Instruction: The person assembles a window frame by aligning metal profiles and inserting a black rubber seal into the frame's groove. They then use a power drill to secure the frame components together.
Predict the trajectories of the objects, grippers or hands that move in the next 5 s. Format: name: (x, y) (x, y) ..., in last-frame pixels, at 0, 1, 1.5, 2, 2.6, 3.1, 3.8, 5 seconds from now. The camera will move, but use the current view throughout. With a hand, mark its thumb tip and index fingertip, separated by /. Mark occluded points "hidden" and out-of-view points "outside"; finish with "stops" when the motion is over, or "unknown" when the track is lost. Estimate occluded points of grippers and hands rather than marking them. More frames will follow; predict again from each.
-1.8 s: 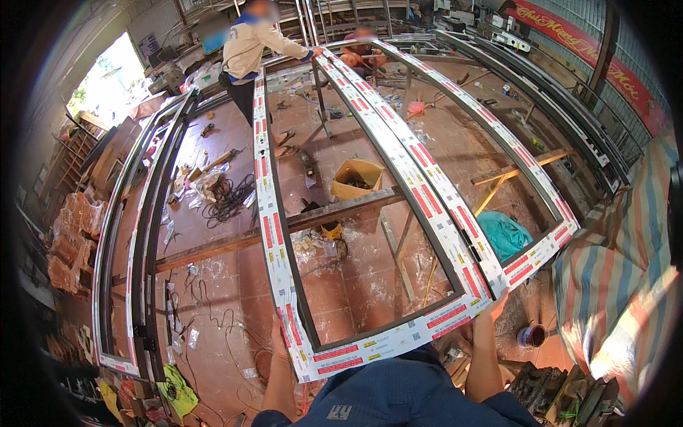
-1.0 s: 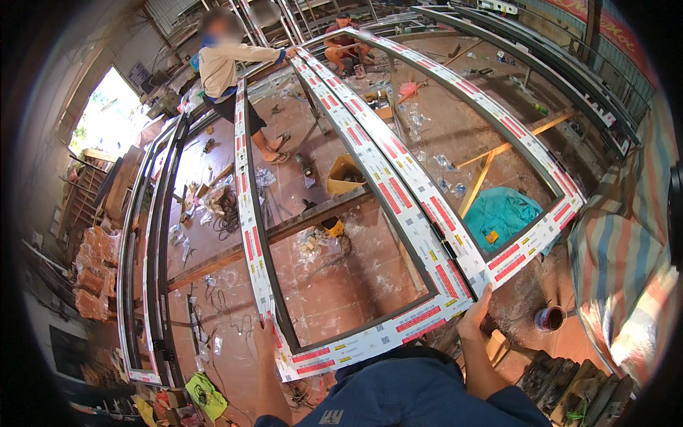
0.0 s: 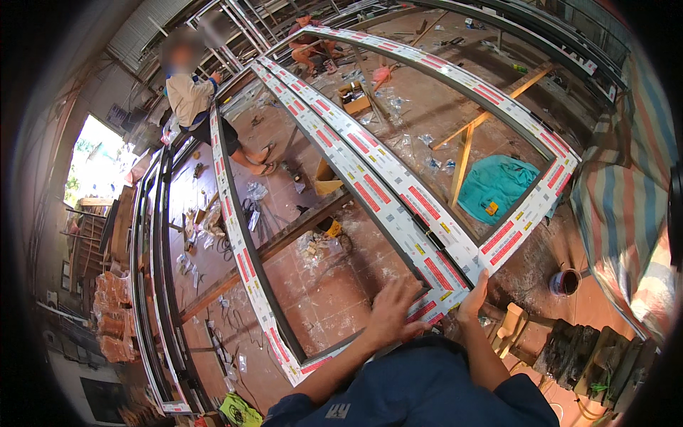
dark metal window frame with white and red protective tape: (304, 219) (335, 213) (333, 211) (333, 209) (330, 207) (307, 211) (298, 210) (295, 211)
left hand: (422, 324)/(414, 284) (444, 313)/(458, 271) (442, 312)/(457, 272) (442, 314)/(458, 274) (443, 315)/(461, 276) (446, 320)/(465, 276) (449, 315)/(465, 273) (450, 316)/(464, 273)
right hand: (488, 271)/(475, 262) (464, 292)/(461, 272) (467, 287)/(458, 276) (462, 295)/(459, 276) (469, 293)/(462, 283) (487, 290)/(471, 282) (483, 268)/(468, 262) (483, 266)/(469, 261)

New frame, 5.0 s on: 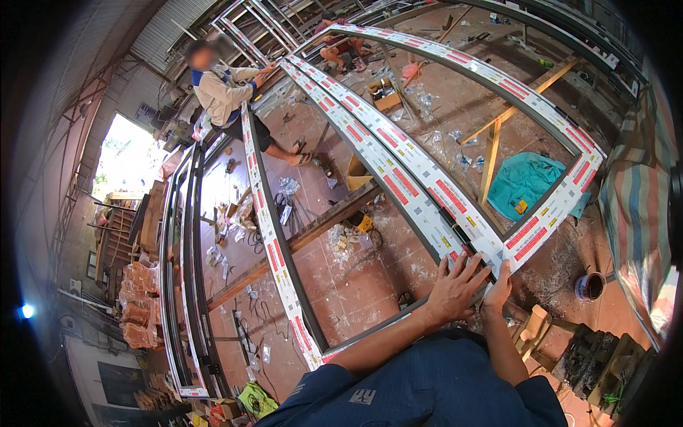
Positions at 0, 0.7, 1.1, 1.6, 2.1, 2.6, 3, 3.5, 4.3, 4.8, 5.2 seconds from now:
left hand: (473, 311)/(489, 268) (471, 310)/(489, 267) (472, 312)/(489, 267) (472, 312)/(489, 268) (472, 310)/(489, 267) (471, 310)/(489, 267) (471, 311)/(489, 267) (472, 309)/(488, 267) (472, 309)/(489, 266) (473, 309)/(489, 266) (415, 309)/(406, 277)

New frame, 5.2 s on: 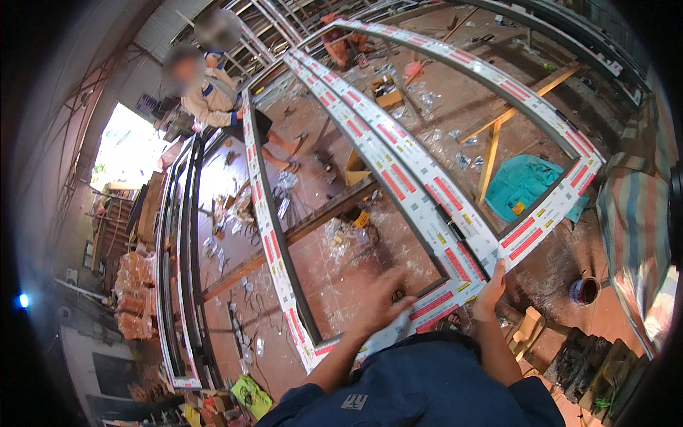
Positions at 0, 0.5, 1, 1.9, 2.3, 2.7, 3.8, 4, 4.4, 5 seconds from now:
dark metal window frame with white and red protective tape: (323, 197) (324, 208) (292, 209) (386, 97) (466, 104) (462, 116) (461, 124) (459, 127) (456, 130) (458, 124)
left hand: (408, 304)/(401, 272) (299, 329)/(310, 329) (237, 326)/(273, 297) (428, 238)/(430, 236) (465, 245)/(457, 237) (452, 241)/(459, 235) (459, 242)/(458, 253) (464, 244)/(461, 255) (458, 237)/(445, 208) (454, 240)/(444, 210)
right hand: (504, 261)/(494, 255) (514, 260)/(506, 254) (500, 261)/(518, 247) (517, 211)/(565, 186) (591, 157)/(599, 153) (588, 168)/(586, 170) (500, 225)/(508, 201) (471, 252)/(477, 199) (476, 248)/(478, 196) (475, 248)/(486, 195)

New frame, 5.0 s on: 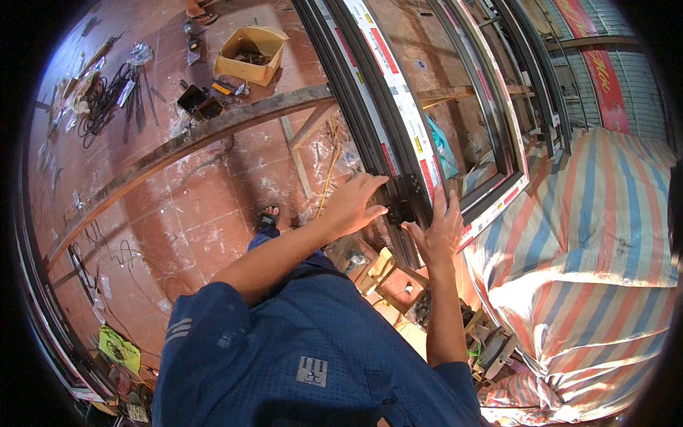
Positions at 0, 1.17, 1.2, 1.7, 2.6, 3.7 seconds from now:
dark metal window frame with white and red protective tape: (448, 96) (439, 86) (440, 86) (445, 88) (417, 48) (433, 67)
left hand: (384, 213)/(381, 174) (405, 216)/(407, 215) (405, 217)/(408, 214) (397, 216)/(389, 200) (376, 202)/(401, 163) (385, 208)/(380, 170)
right hand: (403, 226)/(441, 185) (404, 226)/(450, 191) (405, 226)/(450, 191) (401, 222)/(447, 189) (397, 217)/(441, 187) (388, 218)/(410, 225)

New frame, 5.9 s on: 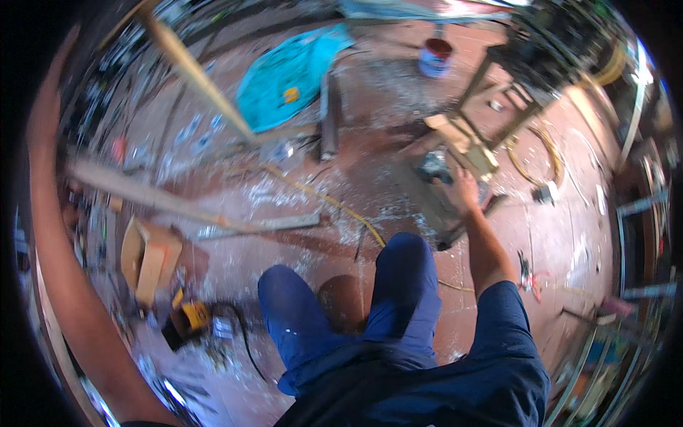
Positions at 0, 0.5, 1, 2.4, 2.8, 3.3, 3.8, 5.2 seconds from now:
teal cordless power drill: (434, 165) (430, 163) (459, 168) (460, 166) (463, 168) (455, 170) (459, 175) hidden
right hand: (437, 182)/(455, 165) (437, 178)/(444, 151) (450, 181)/(457, 187) (443, 170)/(444, 173) (444, 171)/(446, 174) stops

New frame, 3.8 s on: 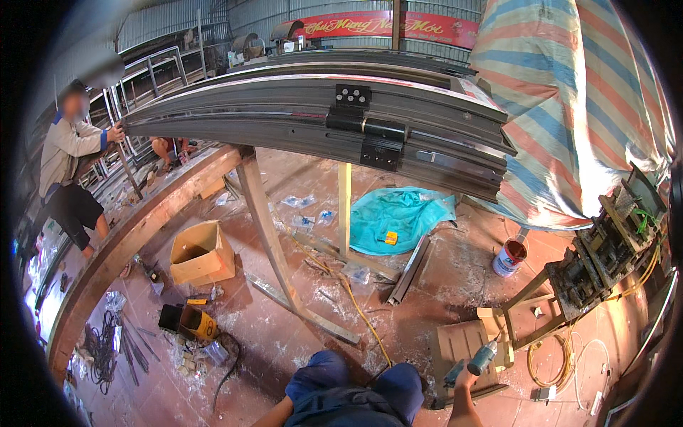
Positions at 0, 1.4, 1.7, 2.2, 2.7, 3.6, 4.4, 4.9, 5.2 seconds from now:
left hand: (325, 390)/(324, 392) (290, 408)/(289, 408) (284, 404)/(284, 405) (352, 169)/(303, 113) (378, 160)/(344, 125) (360, 145)/(344, 127) (346, 139)/(335, 121) (353, 141)/(341, 121) (350, 113)/(324, 130)
right hand: (468, 358)/(471, 360) (444, 176)/(459, 153) (448, 149)/(465, 147) (442, 130)/(463, 158) (442, 126)/(463, 152) (433, 128)/(440, 147) (438, 152)/(438, 153) (447, 158)/(448, 156) (446, 156)/(447, 153)

